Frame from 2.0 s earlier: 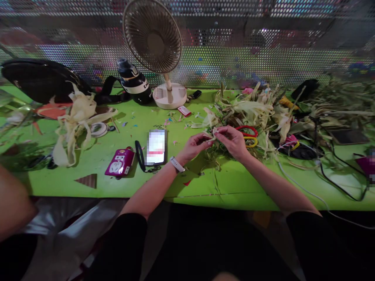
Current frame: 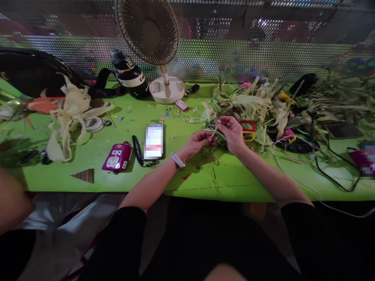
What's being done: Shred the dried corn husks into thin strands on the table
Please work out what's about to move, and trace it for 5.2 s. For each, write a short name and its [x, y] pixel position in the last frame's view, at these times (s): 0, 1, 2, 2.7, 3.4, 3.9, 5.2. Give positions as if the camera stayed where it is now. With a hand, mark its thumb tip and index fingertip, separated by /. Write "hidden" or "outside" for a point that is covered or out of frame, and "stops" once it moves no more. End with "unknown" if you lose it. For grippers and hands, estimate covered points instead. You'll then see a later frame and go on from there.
narrow pale corn husk strip: [215, 131] [215, 131] [218, 127] [229, 115] [215, 127] [212, 129] [219, 138]
left hand: [214, 140]/[214, 136] [216, 142]/[216, 138] [216, 138]/[218, 134] [207, 130]/[209, 133] [218, 130]/[213, 127] [215, 130]/[209, 127] [217, 141]/[216, 136]
right hand: [216, 124]/[220, 120] [216, 125]/[220, 120] [223, 120]/[227, 118] [239, 104]/[242, 103] [216, 121]/[219, 118] [222, 128]/[220, 122] [217, 131]/[218, 130]

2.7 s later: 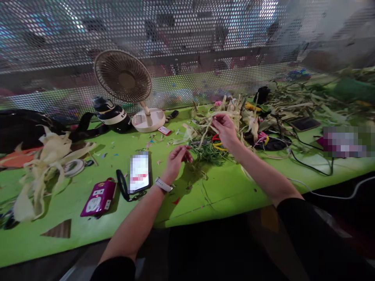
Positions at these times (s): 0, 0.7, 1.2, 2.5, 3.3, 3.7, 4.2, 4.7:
narrow pale corn husk strip: [206, 131] [196, 144] [194, 146] [201, 153] [198, 156] [198, 152] [194, 153] [197, 150]
left hand: [189, 148]/[193, 151] [198, 146]/[195, 145] [196, 147]/[191, 145] [200, 156]/[200, 152] [199, 153]/[198, 155] [198, 151]/[198, 154] [195, 149]/[195, 152] [197, 151]/[195, 148]
right hand: [211, 120]/[215, 118] [194, 138]/[197, 135] [202, 143]/[199, 139] [198, 147]/[200, 146] [200, 146]/[202, 145] [205, 139]/[206, 138] [200, 155]/[195, 150] [201, 147]/[198, 148]

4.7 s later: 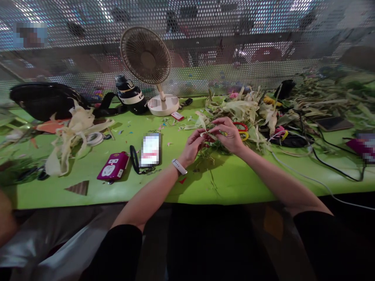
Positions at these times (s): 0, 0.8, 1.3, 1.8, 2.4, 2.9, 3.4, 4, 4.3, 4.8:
narrow pale corn husk strip: [207, 134] [210, 137] [206, 136] [206, 136] [204, 141] [202, 145] [200, 146] hidden hidden hidden
broad pale corn husk: [200, 119] [200, 119] [200, 119] [200, 119] [200, 119] [200, 119] [200, 106] [199, 122] [203, 124] [202, 103]
left hand: [208, 135]/[206, 132] [211, 137]/[210, 135] [207, 133]/[206, 135] [206, 133]/[206, 134] [204, 140]/[202, 139] [203, 138]/[201, 145] [197, 135]/[196, 140] [202, 128]/[199, 131] [203, 129]/[199, 132] [214, 142]/[207, 151]
right hand: [212, 132]/[209, 133] [210, 132]/[211, 131] [211, 134]/[206, 133] [211, 141]/[205, 128] [230, 115]/[226, 112] [209, 117]/[204, 115] [204, 98]/[204, 100] [200, 113]/[204, 121] [200, 129]/[204, 131] [207, 103]/[208, 103]

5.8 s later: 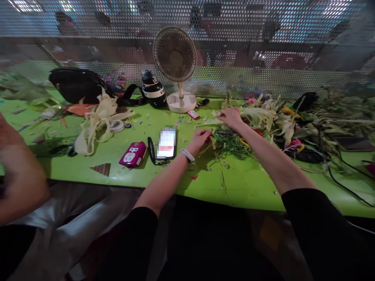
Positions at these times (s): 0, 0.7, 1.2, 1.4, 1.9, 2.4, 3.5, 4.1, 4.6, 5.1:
broad pale corn husk: [216, 118] [212, 125] [219, 126] [219, 126] [219, 130] [219, 128] [220, 128] [220, 128] [220, 128] [221, 125]
left hand: [214, 129]/[212, 137] [213, 126]/[210, 125] [218, 130]/[216, 129] [218, 129]/[216, 130] [219, 130]/[212, 131] [218, 132]/[213, 132] [220, 135]/[216, 137] [219, 136]/[216, 138] [217, 136]/[215, 140] [218, 138]/[216, 142]
right hand: [220, 117]/[219, 118] [217, 133]/[218, 134] [218, 133]/[219, 133] [218, 133]/[221, 130] [218, 132]/[221, 133] [219, 132]/[222, 130] [220, 133]/[222, 135] [219, 134]/[220, 136] stops

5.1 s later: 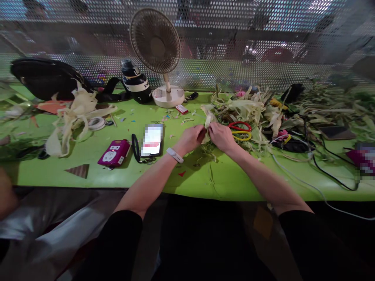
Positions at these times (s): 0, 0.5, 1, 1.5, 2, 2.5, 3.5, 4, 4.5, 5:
broad pale corn husk: [209, 119] [139, 90] [211, 112] [207, 111] stops
thin corn husk strand: hidden [239, 114] [224, 116] [202, 125] [209, 124] [209, 126] [207, 121] stops
left hand: [206, 133]/[204, 136] [148, 81]/[149, 78] [211, 103]/[208, 107] [196, 107]/[197, 107] [211, 127]/[211, 127] [210, 127]/[211, 131] [208, 124]/[209, 125] [209, 124]/[210, 126] [209, 126]/[210, 128] [211, 128]/[212, 128]
right hand: [209, 129]/[208, 131] [239, 109]/[240, 113] [219, 116]/[225, 118] [208, 139]/[210, 139] [209, 123]/[210, 124] [211, 125]/[209, 128] [212, 120]/[207, 121] [211, 123]/[209, 122] stops

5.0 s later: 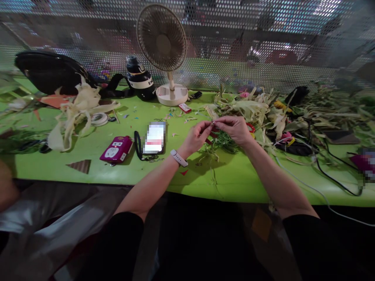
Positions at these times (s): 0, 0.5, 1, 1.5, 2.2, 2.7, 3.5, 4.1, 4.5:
red and yellow handled scissors: [250, 130] [235, 129] [239, 121] [228, 129] [227, 129] [232, 124] [246, 133] stops
left hand: [215, 127]/[216, 127] [211, 123]/[210, 126] [206, 122]/[208, 126] [206, 124]/[207, 126] [207, 126]/[209, 127] [209, 125]/[211, 126] [211, 124]/[209, 127] [213, 127]/[214, 130] [213, 127]/[214, 129]
right hand: [213, 124]/[211, 124] [241, 136]/[238, 132] [237, 129]/[245, 126] [225, 137]/[229, 130] [223, 137]/[232, 134] [229, 130]/[239, 131] [210, 123]/[210, 125] [213, 124]/[212, 126] [215, 125]/[211, 127]

